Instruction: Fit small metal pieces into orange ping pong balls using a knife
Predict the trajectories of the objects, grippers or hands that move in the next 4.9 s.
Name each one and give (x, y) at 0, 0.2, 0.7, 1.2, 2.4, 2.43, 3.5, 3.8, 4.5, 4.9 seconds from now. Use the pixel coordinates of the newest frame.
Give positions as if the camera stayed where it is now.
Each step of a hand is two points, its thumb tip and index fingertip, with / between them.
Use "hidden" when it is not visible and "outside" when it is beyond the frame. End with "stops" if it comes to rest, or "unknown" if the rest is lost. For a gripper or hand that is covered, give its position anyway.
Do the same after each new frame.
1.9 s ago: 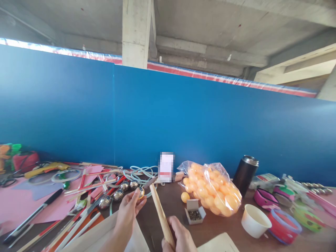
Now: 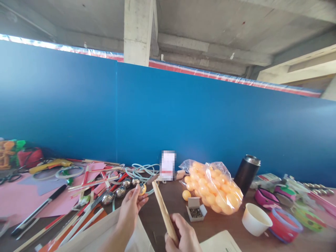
orange ping pong ball studded with silver tacks: (142, 188) (141, 189) (141, 190) (143, 189) (142, 190) (142, 190) (146, 191) (148, 193) (150, 195) (151, 195)
small hammer with wooden handle: (164, 211) (162, 212) (161, 215) (162, 212) (160, 214) (160, 213) (164, 219) (164, 221) (162, 228) (162, 228)
left hand: (140, 187)/(140, 189) (140, 187)/(140, 189) (140, 187)/(140, 186) (142, 188)/(141, 181) (142, 188)/(140, 180) (141, 188)/(140, 180) (150, 193)/(147, 184) (151, 193)/(148, 186) (152, 195)/(150, 189) (154, 196)/(151, 189)
right hand: (172, 239)/(168, 228) (170, 241)/(167, 229) (171, 242)/(167, 230) (171, 239)/(167, 227) (170, 240)/(166, 230) (171, 239)/(166, 228) (167, 234)/(165, 236) (164, 235)/(165, 232) (198, 207)/(197, 211) (199, 210)/(197, 213)

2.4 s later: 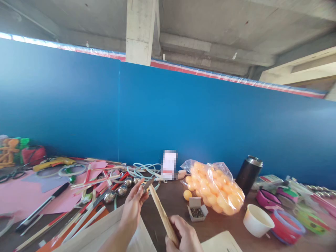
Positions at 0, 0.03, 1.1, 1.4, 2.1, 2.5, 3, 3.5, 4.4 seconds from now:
orange ping pong ball studded with silver tacks: (144, 189) (144, 189) (148, 190) (149, 192) (151, 194) stops
small hammer with wooden handle: (162, 213) (163, 212) (166, 219) (167, 220) (168, 232) stops
left hand: (143, 187)/(142, 179) (143, 187)/(142, 179) (151, 192)/(149, 183) (153, 192)/(150, 185) (154, 194)/(152, 188) stops
right hand: (172, 239)/(168, 229) (172, 239)/(168, 228) (168, 233)/(166, 235) (166, 234)/(167, 231) (200, 207)/(199, 211) (200, 210)/(199, 213) (202, 210)/(200, 214) (198, 210)/(197, 215) (193, 199)/(194, 203)

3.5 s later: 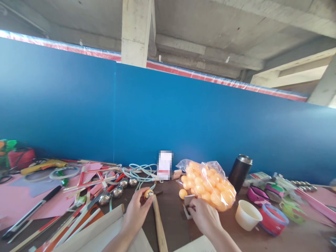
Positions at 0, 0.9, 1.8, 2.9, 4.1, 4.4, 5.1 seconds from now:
orange ping pong ball studded with silver tacks: (149, 195) (149, 194) (151, 195) (166, 207) (167, 212) (167, 213) (168, 216)
small metal thumbtack: hidden (186, 198) (181, 199) (171, 209) (171, 212) (171, 213) (172, 215)
left hand: (152, 195)/(149, 189) (152, 195)/(149, 189) (154, 196)/(152, 189) (168, 213)/(169, 198) (170, 219)/(172, 203) (170, 219)/(173, 204) (170, 223)/(173, 208)
right hand: (193, 208)/(192, 213) (188, 197)/(189, 201) (184, 196)/(184, 198) (173, 207)/(173, 209) (174, 211)/(175, 213) (174, 213)/(174, 213) (173, 215)/(175, 216)

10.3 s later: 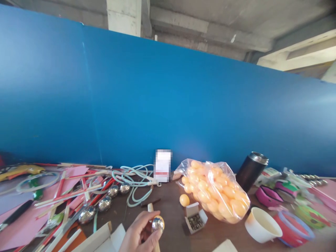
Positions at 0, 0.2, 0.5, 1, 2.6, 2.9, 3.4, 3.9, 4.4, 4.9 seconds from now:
orange ping pong ball studded with silver tacks: (158, 225) (157, 224) hidden hidden (134, 202) stops
small hammer with wooden handle: (152, 211) (152, 211) (152, 211) (152, 211) (158, 233) (161, 232) (171, 229) (161, 241) (168, 232) (158, 239)

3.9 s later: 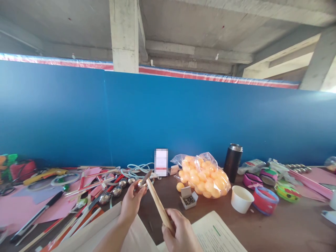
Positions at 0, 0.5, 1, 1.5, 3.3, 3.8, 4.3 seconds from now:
small hammer with wooden handle: (160, 206) (165, 200) (158, 206) (163, 200) (158, 204) stops
right hand: (168, 228)/(163, 218) (168, 219)/(166, 210) (167, 228)/(161, 218) (168, 223)/(164, 215) (168, 228)/(162, 218) stops

